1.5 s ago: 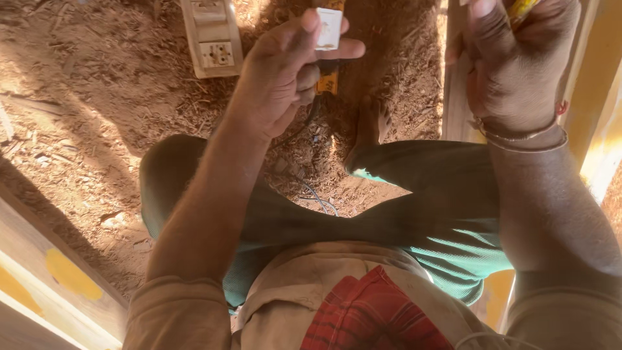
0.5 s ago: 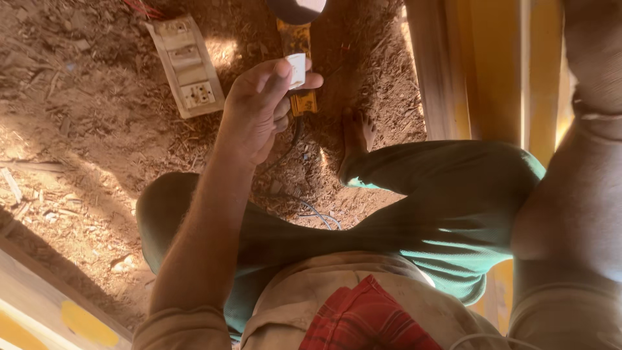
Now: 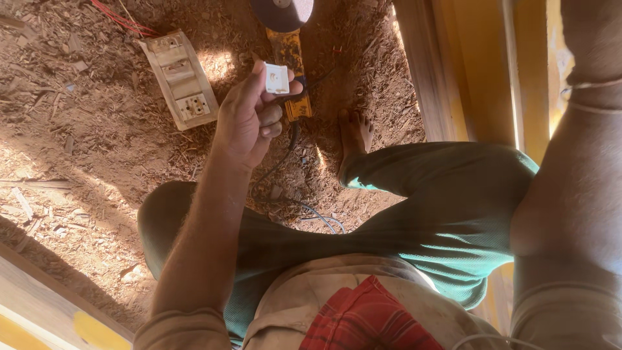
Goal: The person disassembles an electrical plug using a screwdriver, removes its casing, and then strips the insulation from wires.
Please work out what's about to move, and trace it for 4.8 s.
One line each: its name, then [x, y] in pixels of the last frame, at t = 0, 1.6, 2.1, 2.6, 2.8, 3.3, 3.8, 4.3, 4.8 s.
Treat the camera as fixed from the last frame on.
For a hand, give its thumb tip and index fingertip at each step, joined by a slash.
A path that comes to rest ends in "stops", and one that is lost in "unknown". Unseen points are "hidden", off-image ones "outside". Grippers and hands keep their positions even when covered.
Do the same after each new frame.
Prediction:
white plug casing half: [277, 79] hidden hidden hidden [562, 32] [562, 32] hidden hidden hidden
yellow-handled screwdriver: hidden hidden hidden hidden hidden [442, 87] [398, 93] [398, 92] [384, 92]
red two-pin plug insert with cord: hidden hidden [404, 12] [404, 12] [409, 34] [334, 57] [309, 65] [314, 59] [317, 69]

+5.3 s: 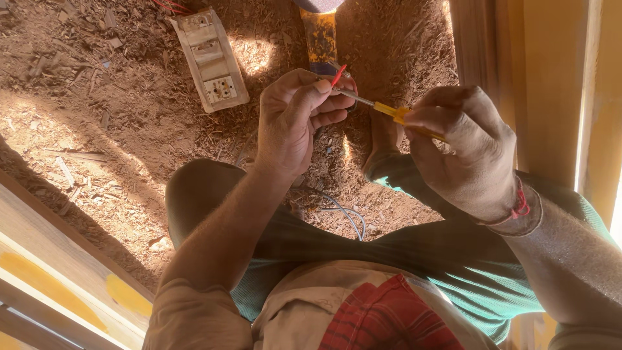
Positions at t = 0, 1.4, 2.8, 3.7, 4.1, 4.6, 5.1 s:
yellow-handled screwdriver: [400, 115] [401, 119] [380, 118] [374, 115] [374, 115] [388, 121] [417, 132]
red two-pin plug insert with cord: [339, 76] [355, 87] [344, 84] [347, 90] [352, 92] [356, 98] [374, 104]
left hand: [321, 84]/[333, 82] [337, 88]/[345, 84] [324, 91]/[332, 95] [330, 98]/[337, 104] [333, 99]/[341, 105] [337, 102]/[348, 108] [360, 111]/[364, 104]
right hand: [407, 123]/[414, 111] [398, 129]/[402, 112] [378, 128]/[378, 113] [378, 127]/[382, 120] [379, 126]/[387, 126] [375, 126]/[387, 118] [370, 120]/[383, 113]

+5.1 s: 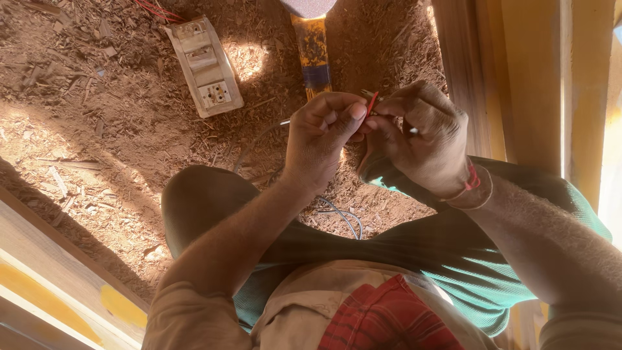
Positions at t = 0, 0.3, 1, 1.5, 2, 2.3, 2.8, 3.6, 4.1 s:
yellow-handled screwdriver: [412, 130] [419, 118] [422, 120] [413, 127] [394, 142] [414, 134] [421, 131] [404, 173] [454, 119]
red two-pin plug insert with cord: [371, 104] [370, 105] [367, 113] [365, 111] [358, 111] [342, 83] [383, 87] [380, 108] [360, 90]
left hand: [357, 110]/[361, 104] [364, 112]/[360, 107] [367, 113]/[361, 109] [361, 110]/[356, 114] [353, 107]/[344, 112] [328, 80]/[332, 83] [362, 109]/[364, 88] [364, 122]/[373, 94] [347, 98]/[354, 93]
right hand: [367, 119]/[379, 112] [377, 116]/[379, 111] [377, 119]/[393, 126] [363, 133]/[375, 127] [355, 148]/[362, 148] [365, 140]/[374, 140] [379, 126]/[380, 128] [364, 164]/[367, 150] [427, 87]/[420, 85]

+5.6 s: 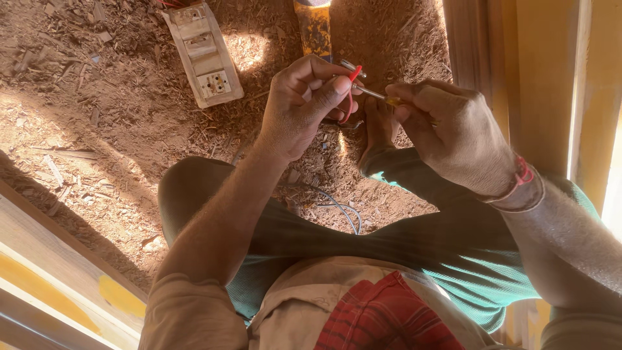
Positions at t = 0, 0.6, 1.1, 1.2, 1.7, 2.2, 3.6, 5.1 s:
yellow-handled screwdriver: [395, 101] [393, 99] [399, 99] [408, 100] [408, 107] [409, 104] [424, 108] [400, 118]
red two-pin plug insert with cord: [355, 75] [351, 74] [358, 77] [357, 76] [362, 77] [380, 101] [391, 108] [368, 104]
left hand: [341, 82]/[345, 79] [340, 83]/[341, 85] [345, 84]/[348, 85] [345, 86]/[347, 87] [351, 90]/[356, 89] [368, 110]/[373, 100] [380, 120]/[384, 96] [362, 101]/[360, 98]
right hand: [398, 112]/[392, 95] [392, 107]/[398, 93] [399, 99]/[405, 98] [401, 104]/[410, 103] [393, 111]/[392, 104] [380, 111]/[380, 115] [396, 107]/[391, 115] [367, 135]/[370, 130]

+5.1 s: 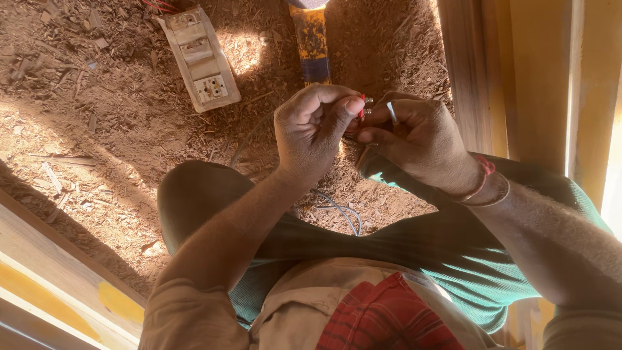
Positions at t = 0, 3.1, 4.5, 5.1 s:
white plug casing half: hidden hidden [616, 61] [590, 71]
yellow-handled screwdriver: [395, 119] outside [599, 118] [582, 120]
red two-pin plug insert with cord: [363, 106] [293, 62] hidden hidden
left hand: [356, 103]/[355, 100] [290, 50]/[296, 45] unknown
right hand: [363, 136]/[365, 131] [588, 69]/[621, 55] [592, 75]/outside [574, 70]/[592, 80]

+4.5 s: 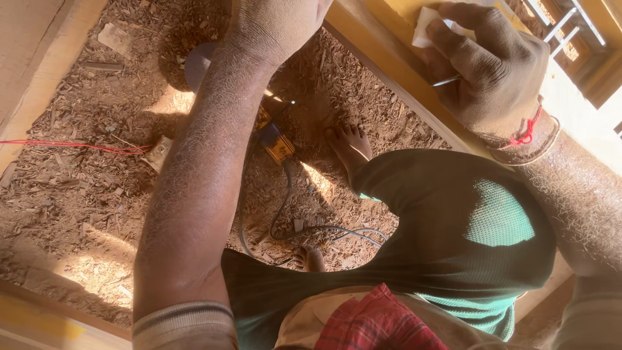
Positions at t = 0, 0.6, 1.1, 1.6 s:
white plug casing half: [431, 28] [426, 42] [438, 38] [429, 40]
white plug casing half: hidden hidden [319, 28] [251, 130]
right hand: [426, 47]/[433, 30] [416, 47]/[430, 50] [436, 52]/[449, 48] [438, 40]/[444, 45]

